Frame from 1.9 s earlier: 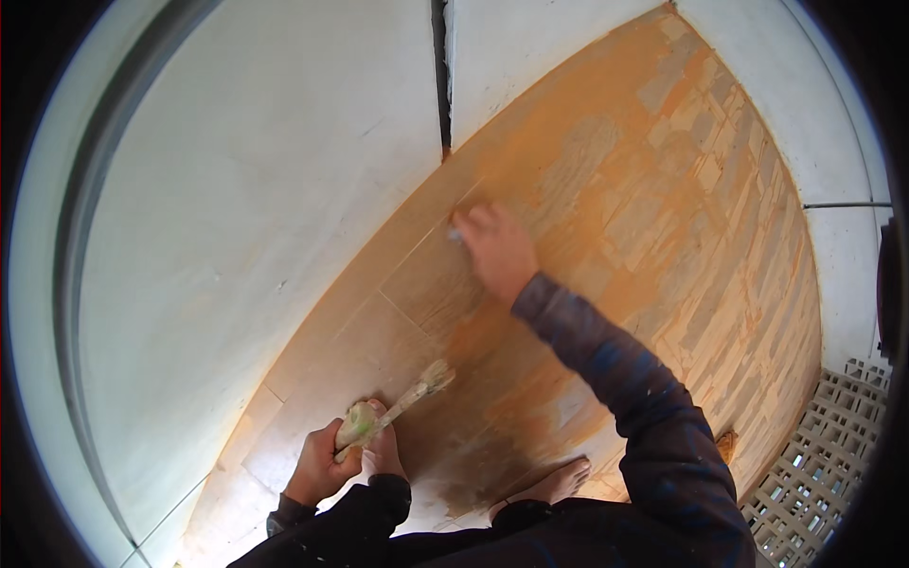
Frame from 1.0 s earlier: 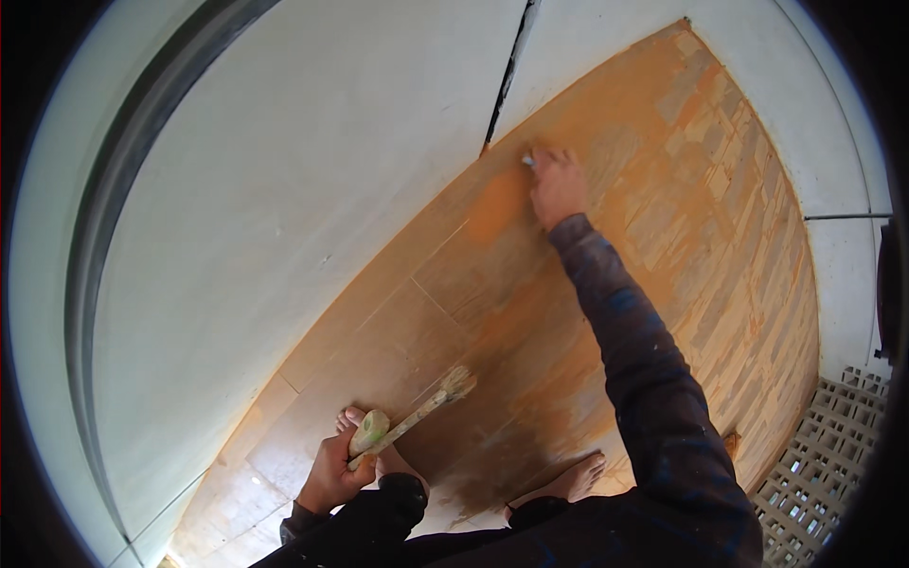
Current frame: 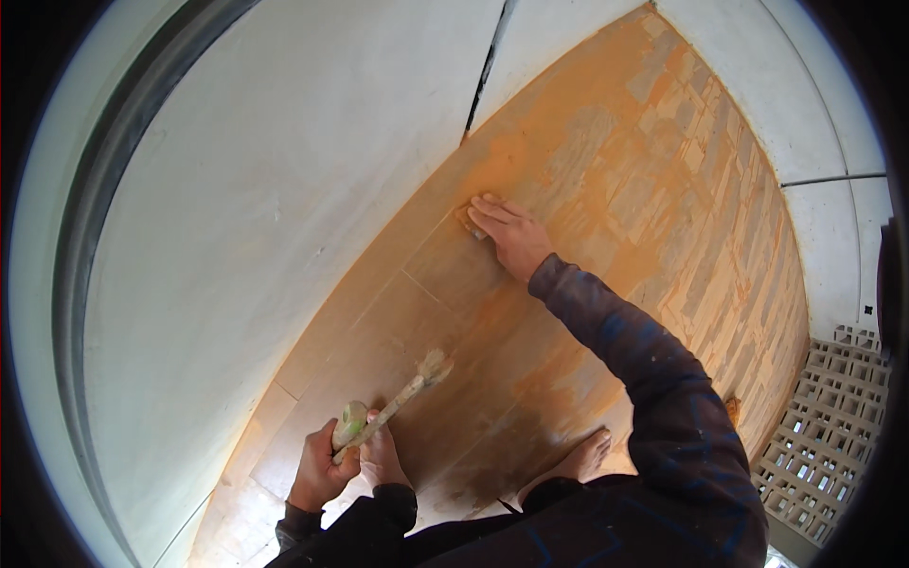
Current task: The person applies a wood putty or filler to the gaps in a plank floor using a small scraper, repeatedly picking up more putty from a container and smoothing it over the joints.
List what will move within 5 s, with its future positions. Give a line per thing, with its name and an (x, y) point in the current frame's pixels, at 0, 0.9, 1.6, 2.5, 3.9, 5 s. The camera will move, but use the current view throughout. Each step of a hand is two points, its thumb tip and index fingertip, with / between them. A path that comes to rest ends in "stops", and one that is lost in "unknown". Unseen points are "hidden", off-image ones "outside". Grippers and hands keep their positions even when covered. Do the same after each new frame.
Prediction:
small putty scraper: (472, 223) (462, 226) (538, 131) (411, 248) (401, 252) (563, 145)
paintbrush and green-handled putty knife bunch: (372, 422) (371, 430) (381, 421) (350, 445) (343, 448) (353, 443)
left hand: (359, 448)/(349, 442) (354, 459)/(354, 431) (361, 446)/(360, 432) (335, 466)/(328, 460) (330, 469)/(323, 461) (337, 460)/(333, 452)
right hand: (496, 229)/(475, 206) (476, 247)/(460, 220) (542, 145)/(536, 129) (429, 265)/(418, 236) (412, 268)/(405, 255) (562, 161)/(561, 148)

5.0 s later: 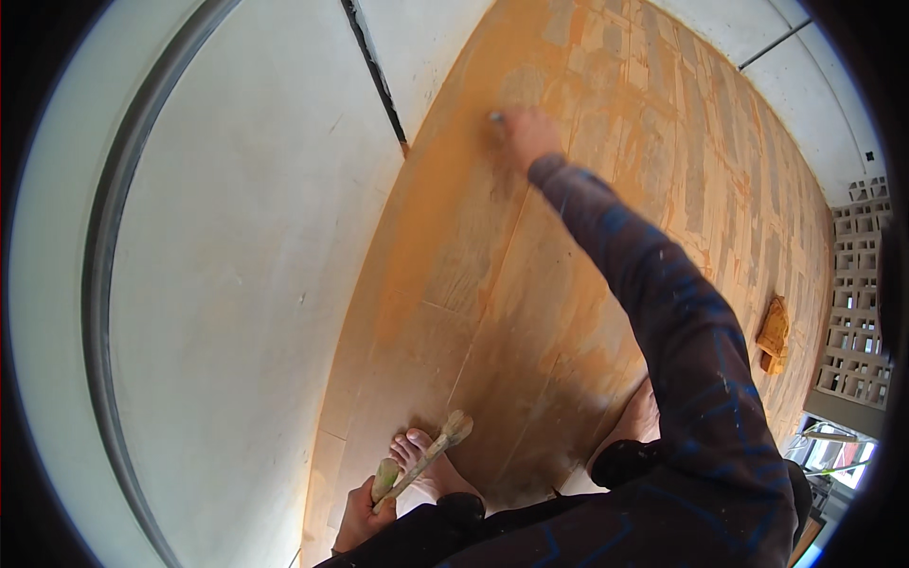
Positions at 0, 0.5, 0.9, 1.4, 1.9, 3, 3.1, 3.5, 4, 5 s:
small putty scraper: (497, 118) (484, 155) (450, 354) (765, 435) (733, 412) (709, 437) (711, 443) (599, 375) (495, 470) (533, 358)
paintbrush and green-handled putty knife bunch: (403, 479) (400, 469) (354, 381) (602, 265) (685, 381) (682, 385) (650, 391) (379, 510) (345, 553) (339, 563)
bowl of orange putty: hidden hidden (727, 414) (727, 414) (727, 414) (691, 437) (667, 448) (468, 528) (414, 533) (394, 529)
left hand: (393, 500)/(387, 493) (392, 494)/(386, 487) (337, 418)/(350, 405) (582, 297)/(584, 297) (685, 381)/(669, 393) (665, 414)/(655, 403) (632, 426)/(619, 416) (396, 530)/(391, 530) (380, 560)/(378, 563) (372, 561)/(369, 565)
right hand: (503, 133)/(497, 122) (483, 177)/(479, 168) (462, 361)/(456, 349) (764, 449)/(767, 437) (730, 416)/(732, 412) (711, 439)/(708, 430) (716, 447)/(711, 435) (604, 385)/(600, 372) (512, 477)/(500, 465) (547, 367)/(536, 352)

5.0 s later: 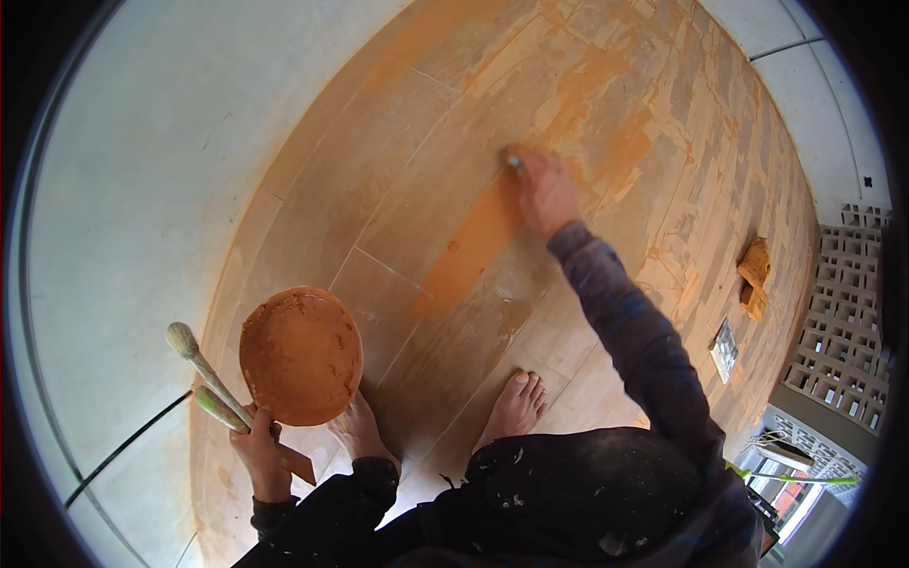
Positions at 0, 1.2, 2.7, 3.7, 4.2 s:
small putty scraper: (514, 159) (465, 226) (592, 234) (526, 328) (468, 384)
paintbrush and green-handled putty knife bunch: (220, 396) (213, 393) (212, 366) stops
bowl of orange putty: (301, 356) (288, 353) (291, 332) (284, 325) (284, 322)
left hand: (263, 406)/(257, 411) (256, 404)/(254, 412) (253, 379)/(250, 387) (247, 378)/(242, 387) (248, 373)/(243, 381)
right hand: (527, 173)/(517, 154) (476, 245)/(469, 226) (591, 257)/(591, 237) (539, 348)/(531, 332) (483, 406)/(476, 383)

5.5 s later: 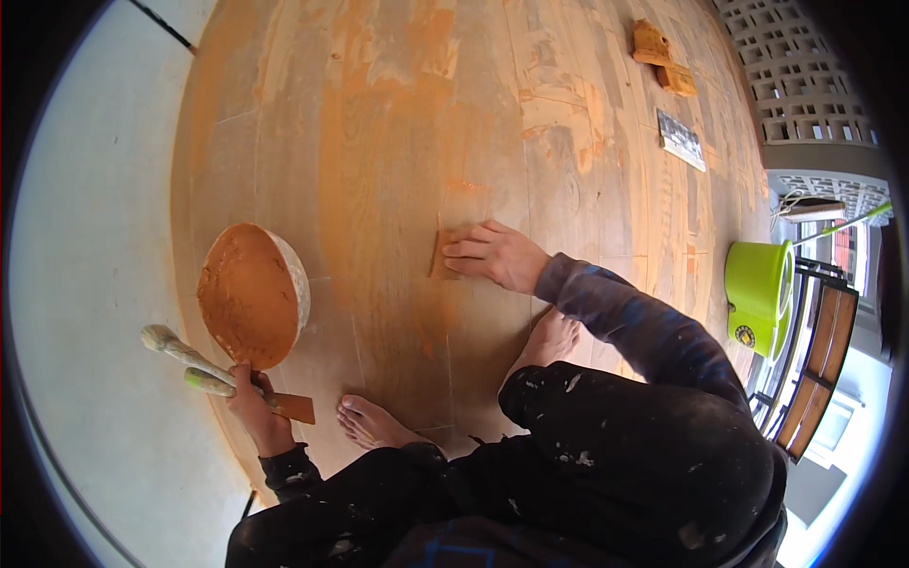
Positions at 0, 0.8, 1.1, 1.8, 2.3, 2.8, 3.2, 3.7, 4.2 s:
small putty scraper: (445, 254) (533, 153) (513, 187) (511, 242) (514, 282) (528, 272) (531, 143) (515, 72) (523, 255)
right hand: (481, 275)/(455, 265) (553, 168)/(539, 146) (532, 209)/(523, 186) (533, 251)/(516, 230) (533, 300)/(516, 276) (551, 281)/(531, 262) (549, 157)/(540, 135) (534, 86)/(520, 74) (546, 268)/(526, 249)

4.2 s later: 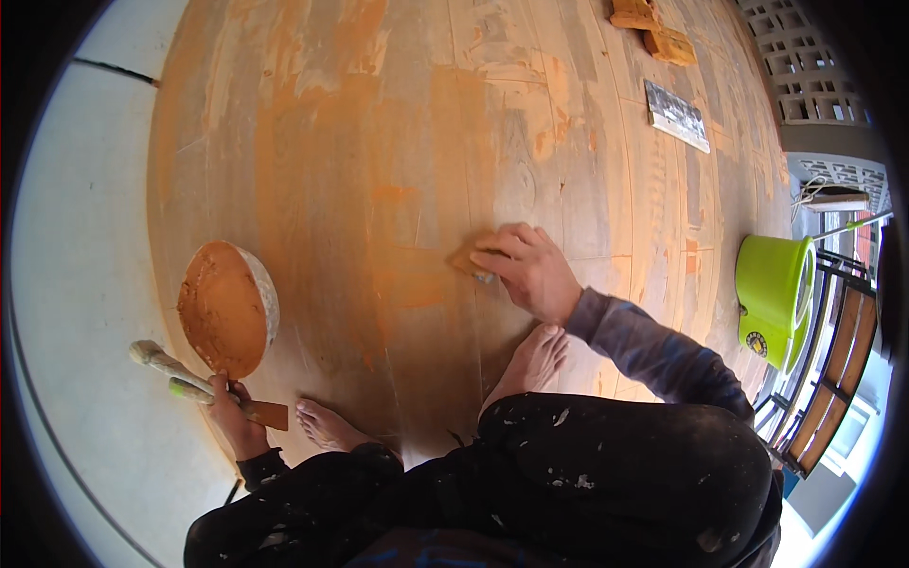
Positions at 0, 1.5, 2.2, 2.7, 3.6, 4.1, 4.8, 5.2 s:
small putty scraper: (473, 261) (557, 248) (552, 91) (586, 198) (576, 288) (623, 252) (527, 280) (569, 279)
bowl of orange putty: (229, 311) (219, 315) (220, 306) (224, 303) (215, 304) (208, 299) (212, 301) (216, 295)
left hand: (219, 371)/(219, 376) (212, 372)/(216, 373) (211, 365)/(215, 366) (215, 362)/(216, 363) (207, 363)/(212, 364) (203, 360)/(208, 360) stops
right hand: (501, 275)/(475, 256) (580, 267)/(564, 242) (575, 116)/(556, 90) (600, 218)/(593, 188) (591, 311)/(588, 284) (609, 279)/(618, 254) (551, 303)/(556, 277) (573, 304)/(578, 282)

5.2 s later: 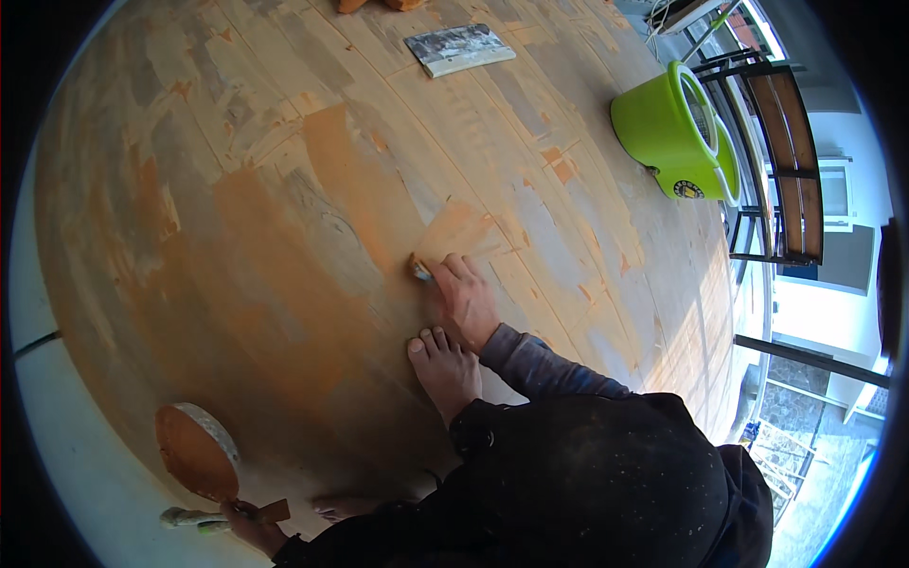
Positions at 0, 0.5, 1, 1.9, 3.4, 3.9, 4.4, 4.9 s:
small putty scraper: (420, 268) (494, 269) (375, 126) (382, 219) (185, 149) (188, 343) (164, 359) (136, 307)
paintbrush and green-handled putty knife bunch: (212, 521) (212, 527) (215, 525) (229, 534) (238, 525) (249, 522) (257, 520) (268, 524)
bowl of orange putty: (197, 452) (197, 459) (202, 456) (215, 469) (225, 459) (247, 450) (254, 450) (264, 453)
left hand: (220, 500)/(224, 497) (226, 503)/(225, 501) (224, 503)/(224, 497) (235, 512)/(239, 513) (250, 503)/(254, 509) (263, 501)/(267, 509) (272, 501)/(275, 509) (281, 504)/(283, 514)
right hand: (440, 286)/(430, 265) (489, 273)/(496, 266) (393, 131)/(381, 121) (403, 222)/(380, 219) (188, 149)/(182, 145) (193, 328)/(182, 337) (171, 357)/(167, 355) (143, 302)/(138, 302)

